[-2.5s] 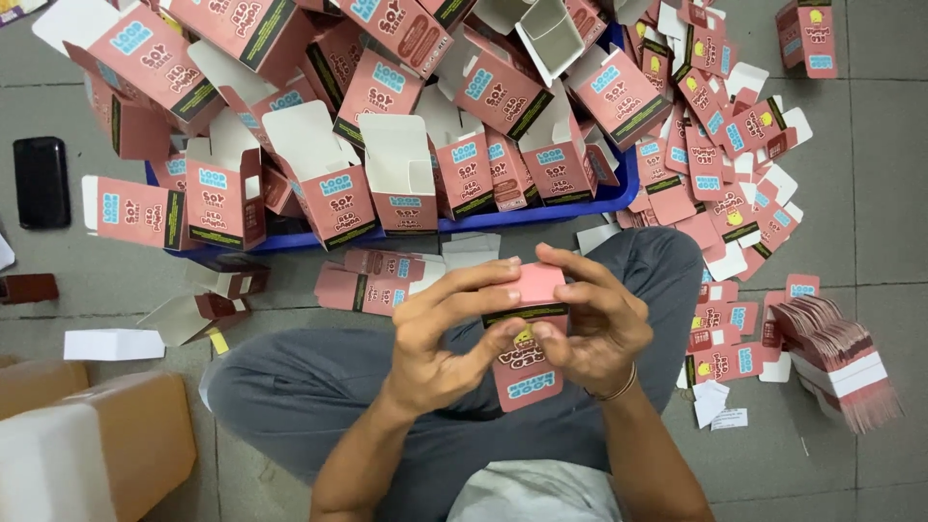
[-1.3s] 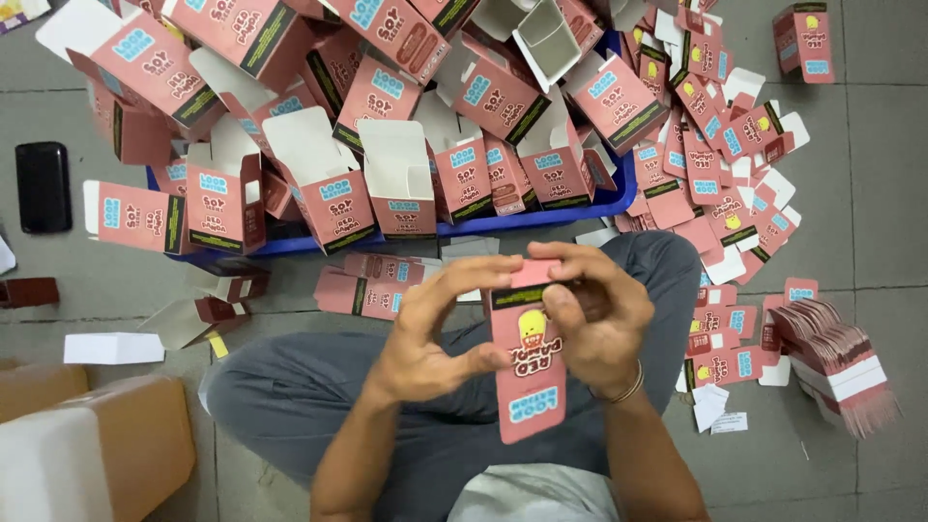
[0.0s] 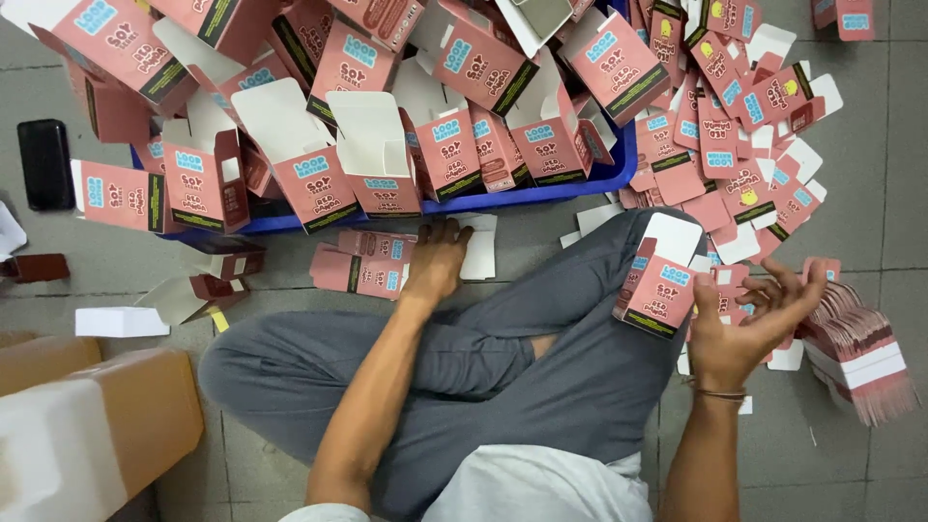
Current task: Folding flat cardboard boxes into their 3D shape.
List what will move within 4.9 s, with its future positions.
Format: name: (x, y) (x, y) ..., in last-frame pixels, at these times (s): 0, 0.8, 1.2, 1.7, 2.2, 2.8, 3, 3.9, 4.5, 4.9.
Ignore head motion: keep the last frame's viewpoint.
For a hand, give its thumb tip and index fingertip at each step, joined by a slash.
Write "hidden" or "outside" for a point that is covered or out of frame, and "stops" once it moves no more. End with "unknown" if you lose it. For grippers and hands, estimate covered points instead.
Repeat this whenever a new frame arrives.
white cardboard insert: (476, 246) (480, 246) (505, 241) (509, 279) (497, 281) (512, 276) (512, 275) (503, 268) (466, 277) (461, 274)
left hand: (450, 259)/(466, 229) (470, 286)/(477, 224) (506, 287)/(503, 210) (484, 271)/(491, 226) (478, 264)/(484, 261) (483, 322)/(478, 243) (483, 343)/(491, 275) (487, 301)/(465, 275) (463, 307)/(454, 241) (449, 302)/(445, 222)
right hand: (705, 276)/(818, 261) (541, 279)/(560, 258) (534, 252)/(551, 236) (533, 261)/(533, 237) (526, 268)/(524, 256) (542, 251)/(540, 243) (548, 242)/(544, 236) (519, 295)/(558, 268) (640, 289)/(697, 285) (623, 302)/(669, 286)

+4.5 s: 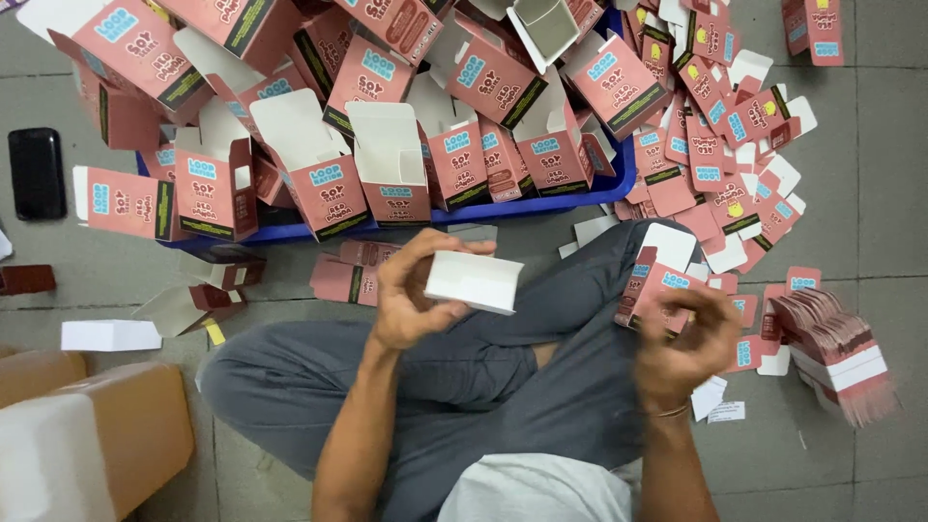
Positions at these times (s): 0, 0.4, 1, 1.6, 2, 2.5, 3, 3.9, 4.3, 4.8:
pink cardboard box: (663, 287) (638, 287) (521, 277) (510, 312) (509, 315) (529, 295) (524, 287) outside hidden hidden
white cardboard insert: (474, 281) (469, 278) (513, 263) (468, 336) (461, 342) (498, 305) (511, 295) hidden hidden hidden
left hand: (471, 310)/(463, 245) (458, 305)/(452, 227) (519, 302)/(499, 226) (475, 362)/(462, 302) (471, 361)/(452, 304) (524, 352)/(530, 297) (507, 360)/(466, 283) outside (399, 234)/(383, 236) (488, 256)/(484, 238)
right hand: (640, 293)/(694, 288) (619, 307)/(663, 291) (488, 327)/(550, 265) (478, 347)/(536, 291) (479, 353)/(535, 295) (491, 335)/(550, 280) (490, 339)/(564, 267) (583, 287)/(636, 233) (712, 214)/(753, 200) (686, 139)/(744, 128)

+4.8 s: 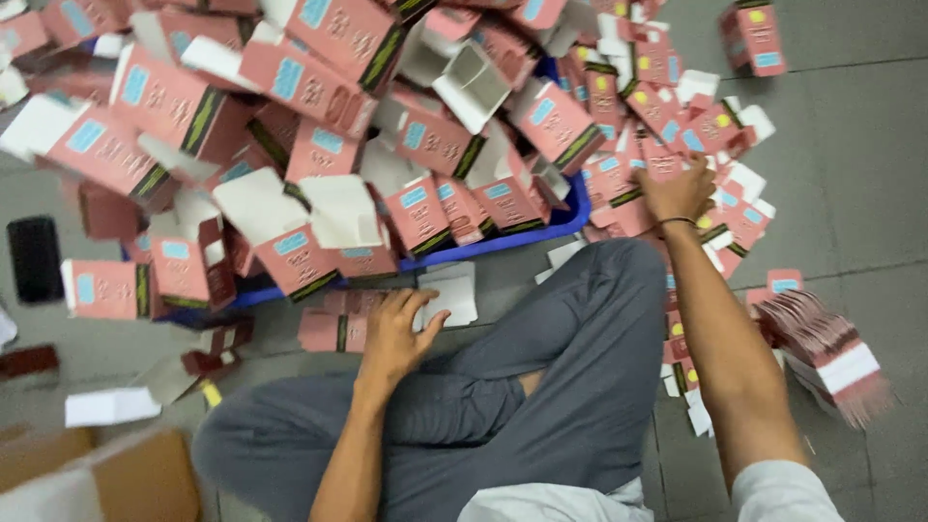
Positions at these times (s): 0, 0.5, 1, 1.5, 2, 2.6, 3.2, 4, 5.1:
pink cardboard box: (336, 331) (336, 331) (262, 367) (205, 422) outside outside outside outside hidden
left hand: (442, 313)/(436, 296) (365, 307)/(364, 277) (381, 337)/(365, 279) (362, 313)/(366, 291) (410, 315)/(402, 301) outside/(449, 390) outside/(432, 451) outside/(442, 428) outside/(407, 474)
right hand: (636, 170)/(690, 155) (638, 181)/(681, 164) (589, 251)/(620, 224) (601, 254)/(619, 247) (498, 360)/(494, 313) outside/(472, 370) outside/(491, 441) (529, 389)/(491, 399) outside/(522, 501)

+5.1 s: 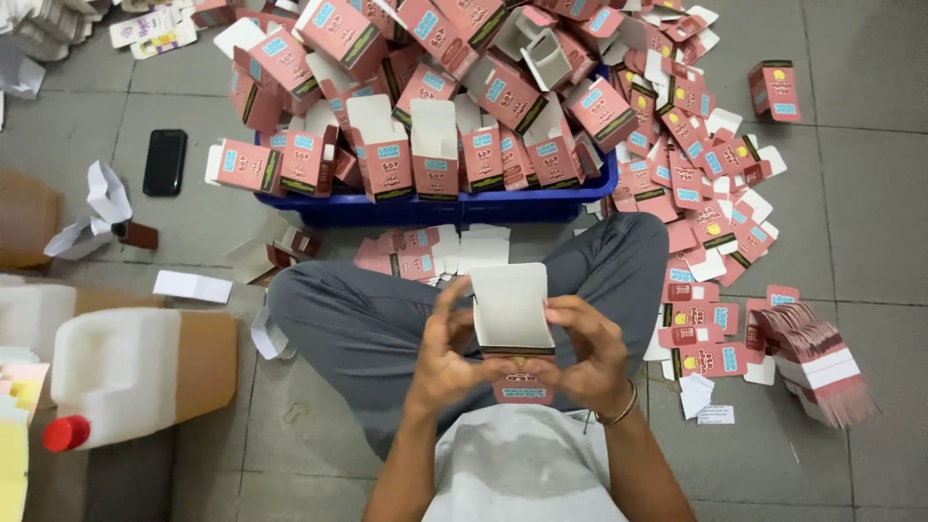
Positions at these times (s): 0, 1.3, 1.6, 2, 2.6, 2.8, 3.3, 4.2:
pink cardboard box: (516, 342) (515, 384) (510, 385) (508, 379) (508, 373) (508, 375) (514, 377) (539, 383)
left hand: (516, 376)/(471, 279) (507, 346)/(504, 328) (490, 325)/(496, 311) (491, 325)/(496, 311) (517, 338)/(501, 311) (515, 332)/(499, 311) (517, 342)/(517, 324) (522, 377)/(517, 298)
right hand: (523, 368)/(549, 316) (517, 359)/(531, 348) (512, 364)/(528, 334) (509, 366)/(522, 315) (511, 363)/(527, 312) (508, 367)/(524, 314) (516, 364)/(535, 320) (543, 324)/(553, 309)

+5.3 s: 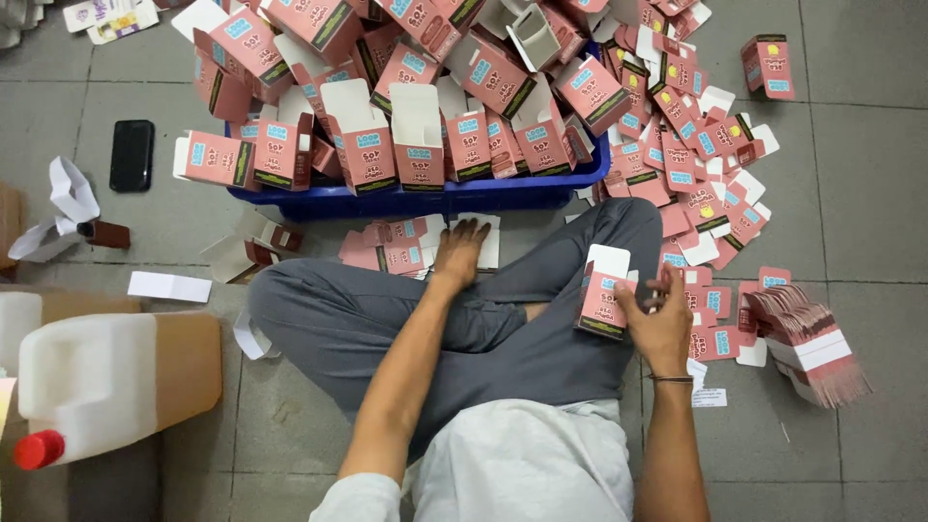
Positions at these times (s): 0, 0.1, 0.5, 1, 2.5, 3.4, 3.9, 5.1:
pink cardboard box: (606, 294) (607, 293) (607, 293) (607, 293) (607, 293) (607, 293) (607, 293) (519, 312)
white cardboard insert: (480, 244) (481, 243) (485, 242) (492, 306) (493, 288) (496, 298) (459, 306) (503, 304)
left hand: (472, 256)/(489, 227) (467, 259)/(490, 226) (487, 271)/(476, 220) (478, 301)/(470, 276) (490, 323)/(483, 282) (500, 317)/(483, 285) (450, 305)/(450, 279) (534, 362)/(518, 284)
right hand: (615, 289)/(665, 265) (618, 282)/(671, 265) (543, 297)/(561, 281) (497, 302)/(498, 287) (494, 323)/(503, 283) (504, 313)/(529, 267) (601, 288)/(643, 275) (496, 349)/(545, 301)

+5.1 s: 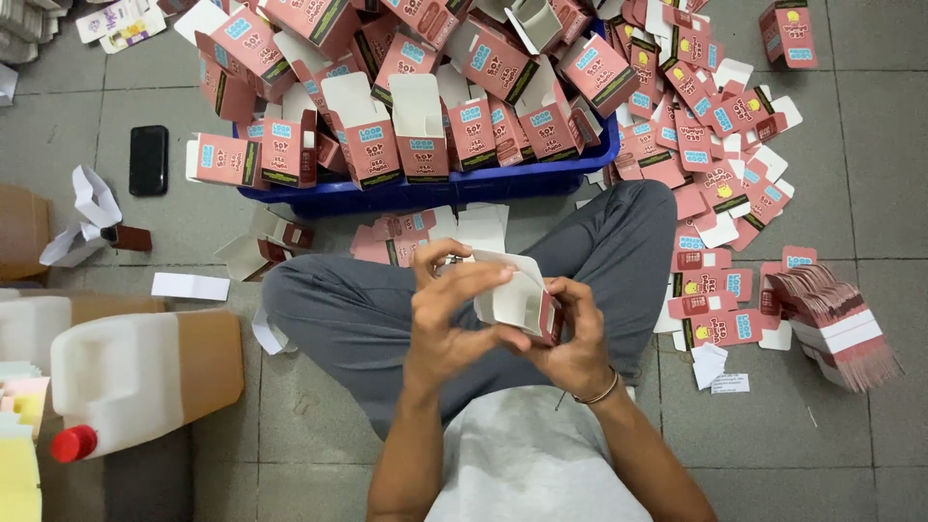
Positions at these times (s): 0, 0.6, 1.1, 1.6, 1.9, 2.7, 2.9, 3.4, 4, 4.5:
pink cardboard box: (519, 302) (533, 300) (546, 302) (548, 303) (527, 302) (324, 31) (348, 57) (347, 90) hidden hidden
white cardboard insert: (500, 294) (522, 307) (533, 308) (539, 309) (526, 298) hidden hidden hidden hidden hidden
left hand: (533, 351)/(512, 274) (567, 350)/(555, 298) (558, 344)/(556, 315) (549, 341)/(557, 314) (504, 346)/(479, 266) (346, 91)/(313, 48) (344, 99)/(314, 64) (352, 121)/(335, 45) outside (434, 136)/(416, 133)
right hand: (501, 340)/(548, 290) (512, 355)/(554, 283) (522, 354)/(562, 293) (529, 332)/(550, 294) (521, 346)/(561, 253) (553, 301)/(585, 248) (557, 296)/(589, 245) (563, 292)/(593, 250) (569, 291)/(587, 259) (580, 278)/(594, 256)

